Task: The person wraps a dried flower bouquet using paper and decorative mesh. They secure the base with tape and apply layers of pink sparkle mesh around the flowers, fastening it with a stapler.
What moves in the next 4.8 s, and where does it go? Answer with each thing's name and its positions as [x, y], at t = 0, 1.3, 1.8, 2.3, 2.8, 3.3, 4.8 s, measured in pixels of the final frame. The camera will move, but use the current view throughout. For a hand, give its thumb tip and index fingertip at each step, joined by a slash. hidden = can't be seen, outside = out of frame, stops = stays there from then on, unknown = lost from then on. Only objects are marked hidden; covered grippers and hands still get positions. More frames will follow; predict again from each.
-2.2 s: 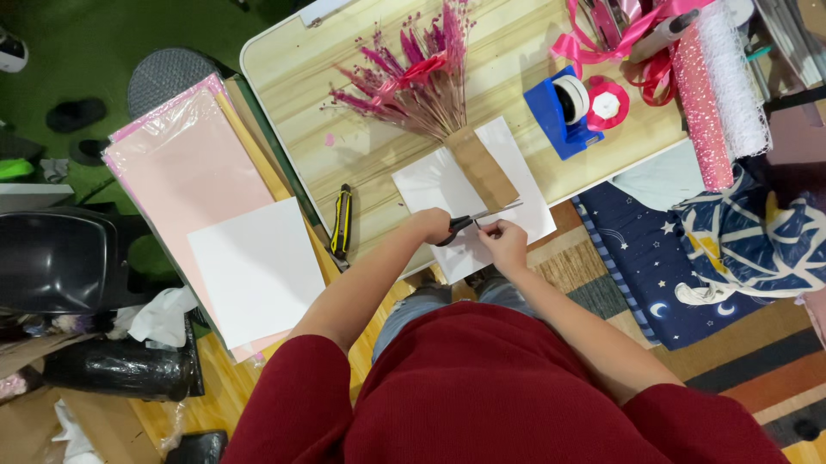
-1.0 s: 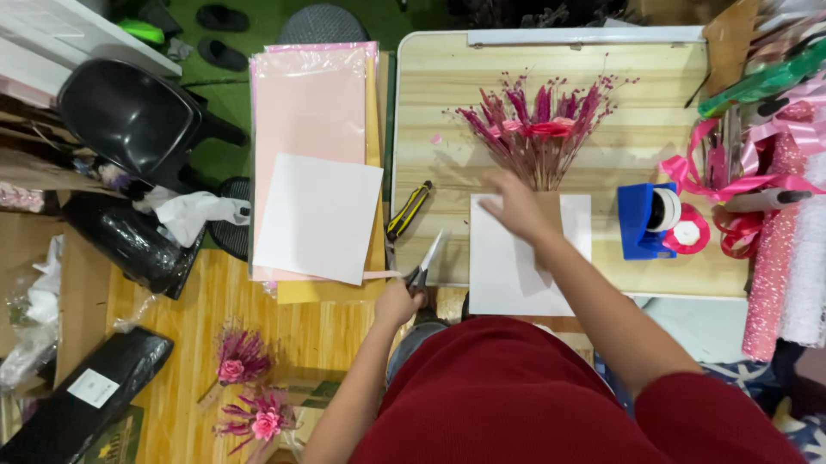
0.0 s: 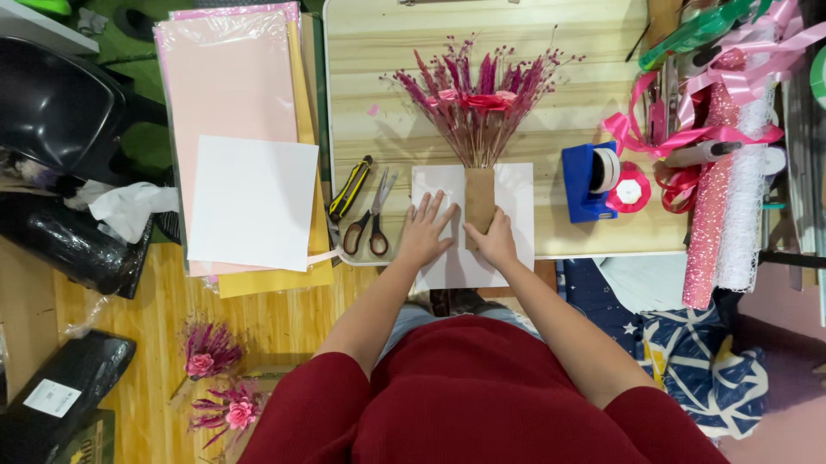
left hand: [456, 247]/[460, 209] [486, 248]/[499, 216] [493, 245]/[488, 233] [471, 237]/[461, 229] [472, 234]/[464, 227] [471, 248]/[450, 229] [496, 263]/[488, 231]
right hand: [464, 229]/[496, 213] [496, 298]/[499, 292] [508, 269]/[508, 264] [501, 229]/[506, 225] [479, 229]/[463, 216] [471, 242]/[465, 215] [467, 243]/[465, 220]

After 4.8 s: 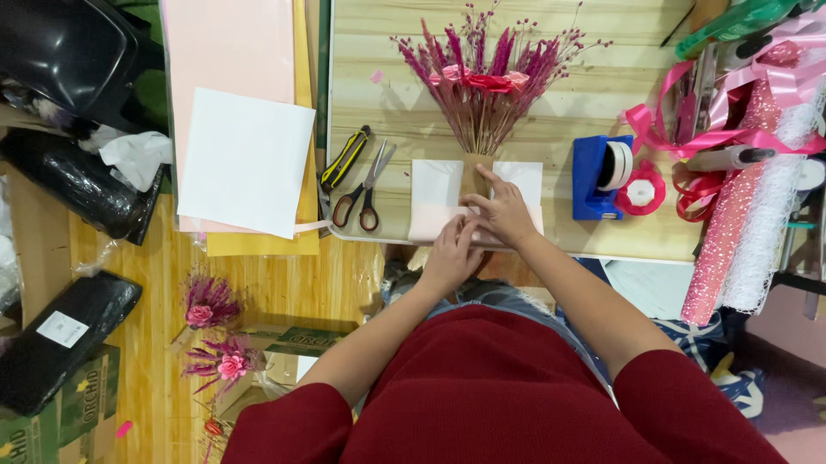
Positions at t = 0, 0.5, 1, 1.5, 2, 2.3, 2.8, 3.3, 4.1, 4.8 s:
white and pale pink wrapping sheet: [475, 204] [478, 206] [477, 204] [477, 204] [476, 203] [459, 204] [454, 202] [454, 197] [455, 197] [478, 189]
left hand: [487, 251]/[482, 217] [486, 241]/[486, 220] [483, 239]/[486, 219] [476, 235]/[486, 221] [475, 240]/[485, 220] [475, 238]/[483, 220] [467, 246]/[471, 226] [456, 234]/[461, 226] [454, 213]/[398, 187] [477, 199]/[475, 175]
right hand: [460, 228]/[461, 203] [496, 230]/[493, 213] [502, 241]/[494, 233] [494, 219]/[523, 186] [498, 201]/[517, 175] [486, 207]/[514, 170] [457, 213]/[458, 188] [459, 214]/[459, 188] [462, 214]/[461, 190] [469, 210]/[473, 183]

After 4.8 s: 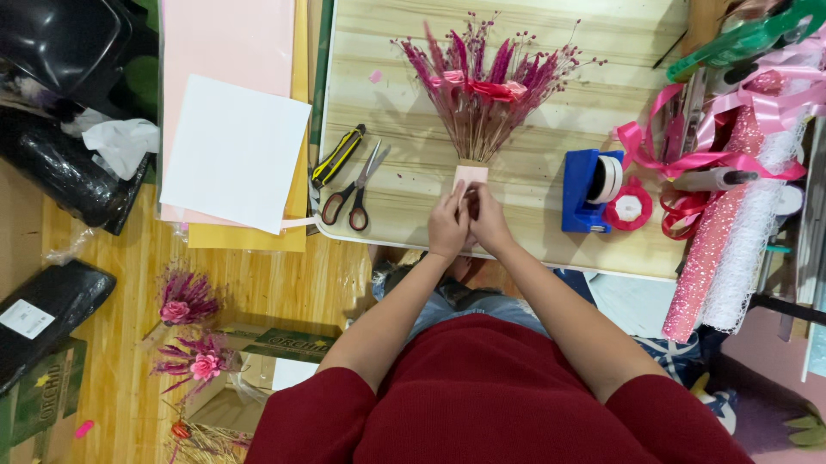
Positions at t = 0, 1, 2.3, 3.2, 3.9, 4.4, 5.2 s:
dried pink flower bouquet: [479, 113] [483, 114] [460, 99] [399, 107] [424, 116] [421, 113] [400, 141]
white and pale pink wrapping sheet: [470, 193] [470, 205] [492, 202] [455, 199] [500, 200] [500, 202] [495, 242]
blue tape dispenser: [591, 191] [591, 191] [591, 191] [541, 151] [548, 148] stops
left hand: [468, 203]/[467, 179] [486, 219]/[463, 198] [511, 183]/[482, 179] [465, 176]/[436, 181] [501, 169]/[472, 184] [500, 171]/[475, 178] [495, 208]/[476, 214]
right hand: [459, 214]/[465, 188] [478, 191]/[490, 193] [543, 192]/[562, 181] [500, 175]/[525, 183] [465, 239]/[460, 241] [482, 208]/[489, 213] [513, 184]/[529, 175]

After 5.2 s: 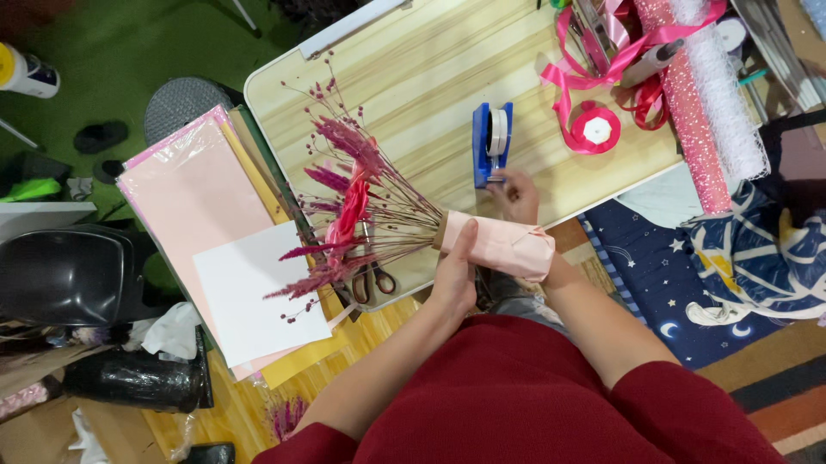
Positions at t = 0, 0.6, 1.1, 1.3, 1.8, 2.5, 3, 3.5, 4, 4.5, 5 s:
dried pink flower bouquet: [374, 217] [384, 202] [360, 179] [368, 184] [367, 205] [364, 209] [368, 207] [366, 219] [360, 230] [364, 210] [360, 195]
white and pale pink wrapping sheet: [499, 245] [504, 213] [479, 183] [482, 190] [479, 212] [472, 213] [477, 208] [481, 222] [482, 239] [482, 217] [475, 201]
left hand: [480, 221]/[470, 229] [485, 191]/[477, 199] [465, 169]/[444, 173] [475, 179]/[454, 181] [464, 199]/[445, 206] [458, 187]/[440, 207] [459, 191]/[451, 204] [464, 199]/[449, 216] [467, 212]/[448, 229] [466, 194]/[449, 211] [457, 182]/[440, 196]
right hand: [484, 185]/[492, 170] [485, 192]/[485, 186] [483, 230]/[483, 229] [490, 216]/[486, 222] [537, 170]/[526, 171] [507, 207]/[508, 218] [497, 230]/[499, 223] [501, 214]/[511, 189] [490, 197]/[491, 186] [489, 201]/[486, 191] [490, 239]/[492, 243]

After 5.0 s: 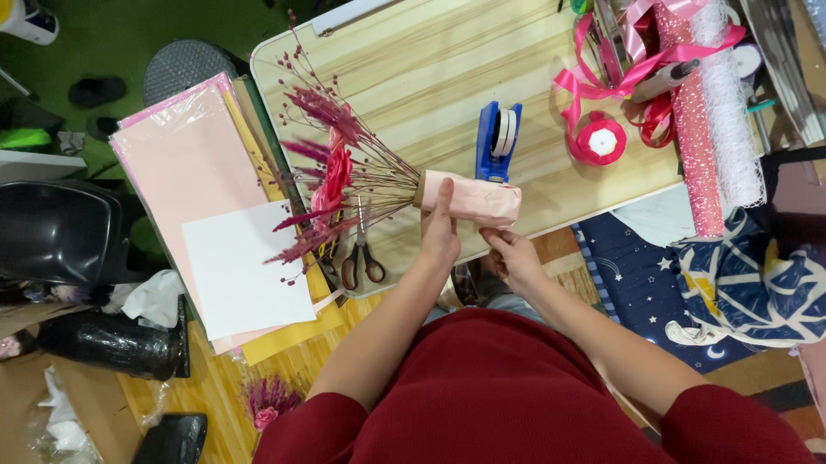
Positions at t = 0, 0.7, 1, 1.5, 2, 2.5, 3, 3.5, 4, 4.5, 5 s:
dried pink flower bouquet: [357, 180] [384, 177] [387, 181] [385, 188] [408, 179] [422, 195] [422, 200] [416, 201] [409, 209] [408, 218] [411, 203]
white and pale pink wrapping sheet: [472, 198] [501, 206] [503, 208] [490, 217] [498, 217] [518, 225] [512, 216] [524, 211] [530, 226] [532, 237] [530, 216]
left hand: [457, 177]/[438, 190] [490, 191]/[462, 191] [491, 194]/[466, 192] [482, 203]/[455, 203] [480, 208]/[466, 200] [494, 212]/[486, 218] [493, 209]/[489, 217] [489, 202]/[484, 212] [489, 217]/[478, 222] [494, 232]/[478, 229] [490, 215]/[479, 215]
right hand: [483, 238]/[485, 243] [512, 242]/[527, 253] [516, 247]/[519, 250] [494, 243]/[521, 198] [496, 249]/[502, 203] [495, 162]/[500, 166] [502, 182]/[506, 184] [486, 224]/[487, 227] [492, 199]/[515, 180] [481, 200]/[480, 186] [484, 204]/[485, 194]

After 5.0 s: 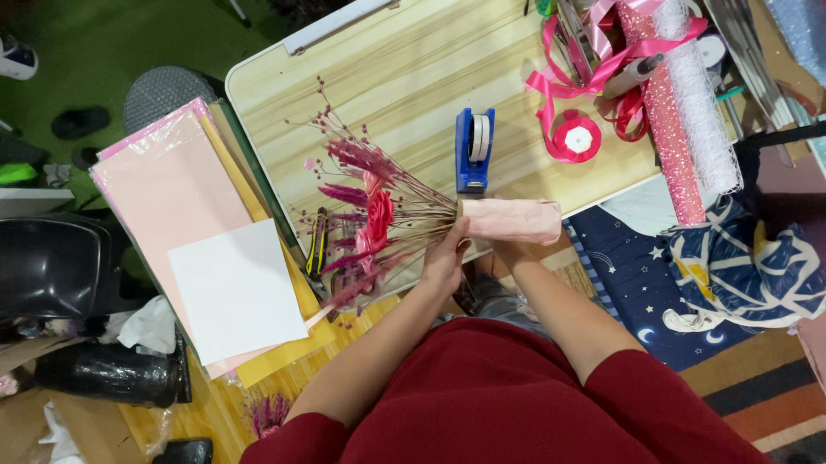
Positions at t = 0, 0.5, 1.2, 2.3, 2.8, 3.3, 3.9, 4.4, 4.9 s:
dried pink flower bouquet: [394, 215] [397, 200] [364, 173] [379, 122] stops
white and pale pink wrapping sheet: [511, 220] [507, 208] [439, 243] [429, 207] [416, 210] stops
pink sparkle mesh roll: [662, 119] [662, 119] [677, 116] outside [724, 74] [253, 198] [206, 291] [251, 261] [251, 234]
left hand: [472, 221]/[463, 222] [483, 212]/[462, 194] [414, 229]/[407, 210] [417, 185]/[381, 181] [394, 200]/[378, 181] [323, 229]/[286, 205] [224, 307]/[247, 306] [234, 292]/[260, 299] [287, 260]/[288, 259]
right hand: [467, 210]/[468, 200] [478, 235]/[475, 238] [647, 140]/[660, 132] outside [772, 226]/[756, 172] [399, 271]/[379, 226] [353, 304]/[321, 273] [359, 281]/[339, 255] [332, 278]/[323, 251]

